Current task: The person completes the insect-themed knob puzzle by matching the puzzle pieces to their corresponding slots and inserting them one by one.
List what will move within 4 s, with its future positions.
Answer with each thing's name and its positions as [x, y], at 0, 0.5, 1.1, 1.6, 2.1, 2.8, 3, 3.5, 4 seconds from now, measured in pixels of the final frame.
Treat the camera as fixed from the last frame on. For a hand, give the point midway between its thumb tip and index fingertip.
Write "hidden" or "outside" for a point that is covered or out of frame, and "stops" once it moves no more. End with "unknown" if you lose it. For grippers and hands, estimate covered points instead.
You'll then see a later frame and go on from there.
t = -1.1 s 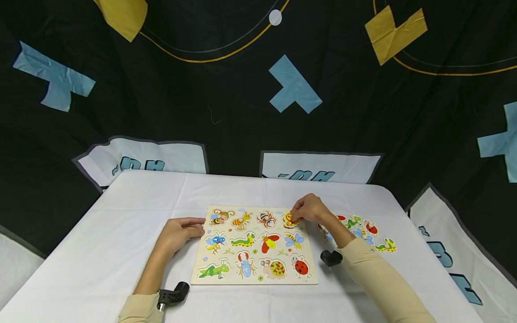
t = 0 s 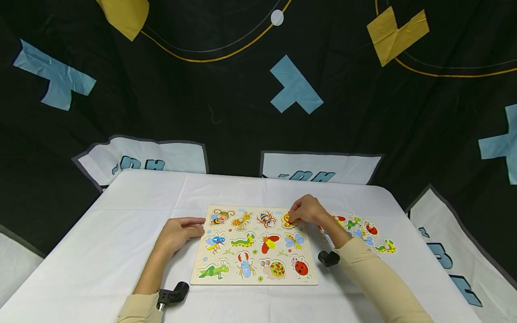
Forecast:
right hand: [283, 217] [283, 217] [283, 218] [283, 218] [283, 218] [286, 218] [288, 218] [300, 218] [311, 219]

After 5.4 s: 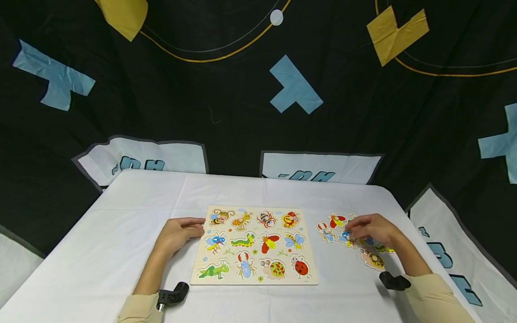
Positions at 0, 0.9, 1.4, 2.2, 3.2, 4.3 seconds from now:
blue dragonfly puzzle piece: [347, 238] [346, 238] [346, 237] [346, 238] [343, 234] [327, 227]
right hand: [340, 230] [338, 237] [338, 238] [339, 237] [335, 232] [320, 225]

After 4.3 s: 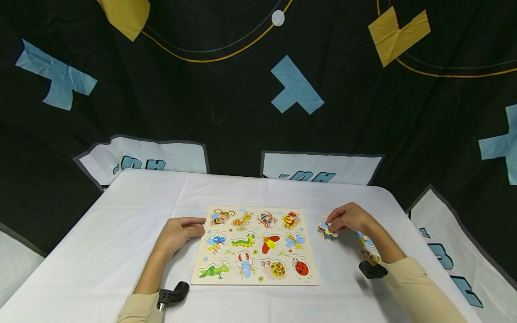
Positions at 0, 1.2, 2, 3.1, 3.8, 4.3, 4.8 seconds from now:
blue dragonfly puzzle piece: [327, 228] [302, 224] [285, 225] [265, 226] [249, 229] [238, 234] [230, 237]
right hand: [320, 225] [295, 222] [279, 222] [259, 224] [242, 229] [231, 233] [225, 235]

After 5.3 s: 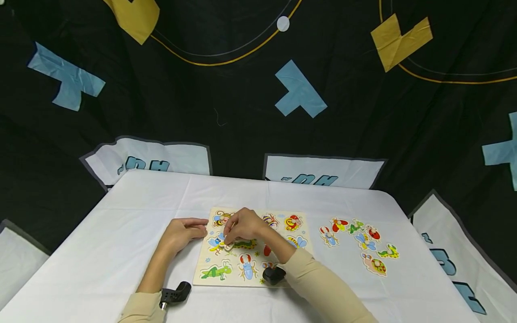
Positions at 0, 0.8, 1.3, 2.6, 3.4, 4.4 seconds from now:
right hand: [220, 238] [213, 240] [211, 242] stops

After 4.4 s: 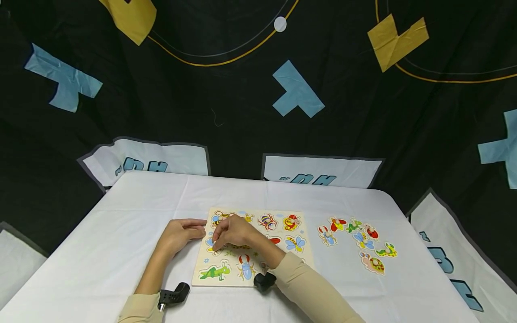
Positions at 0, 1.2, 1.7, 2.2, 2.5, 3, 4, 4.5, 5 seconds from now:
right hand: [209, 244] [212, 241] [219, 239] [225, 237] [229, 235] [239, 230] [264, 225] [282, 222] [299, 220]

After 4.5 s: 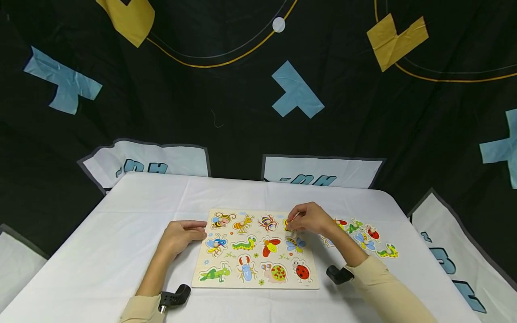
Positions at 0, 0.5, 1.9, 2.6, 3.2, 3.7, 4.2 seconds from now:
right hand: [282, 223] [300, 221] [344, 223] [364, 230] [375, 239] [377, 246] [377, 249]

